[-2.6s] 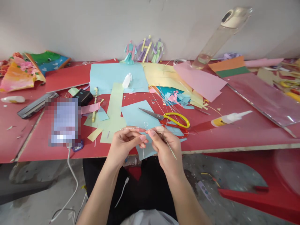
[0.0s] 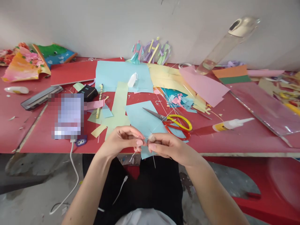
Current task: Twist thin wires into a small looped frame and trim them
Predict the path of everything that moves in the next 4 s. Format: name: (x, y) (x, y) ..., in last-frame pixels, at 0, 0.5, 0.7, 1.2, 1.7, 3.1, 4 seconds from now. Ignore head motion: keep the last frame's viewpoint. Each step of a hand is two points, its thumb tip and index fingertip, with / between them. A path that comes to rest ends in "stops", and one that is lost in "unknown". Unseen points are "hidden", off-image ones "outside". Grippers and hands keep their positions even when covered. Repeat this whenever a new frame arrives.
thin white twisted wire frame: (144, 143) (144, 142) (146, 142) (148, 143) (148, 138) (150, 138) (152, 139)
left hand: (144, 142)/(142, 139) (146, 142)/(141, 139) (148, 143)/(142, 140) (152, 145)/(145, 142) (148, 139)/(145, 137) (148, 136)/(147, 137) (149, 137)/(151, 139)
right hand: (147, 145)/(150, 151) (146, 145)/(154, 151) (148, 145)/(158, 153) (149, 146)/(160, 153) (152, 141)/(155, 151) (179, 118)/(169, 124) (166, 129)/(163, 131)

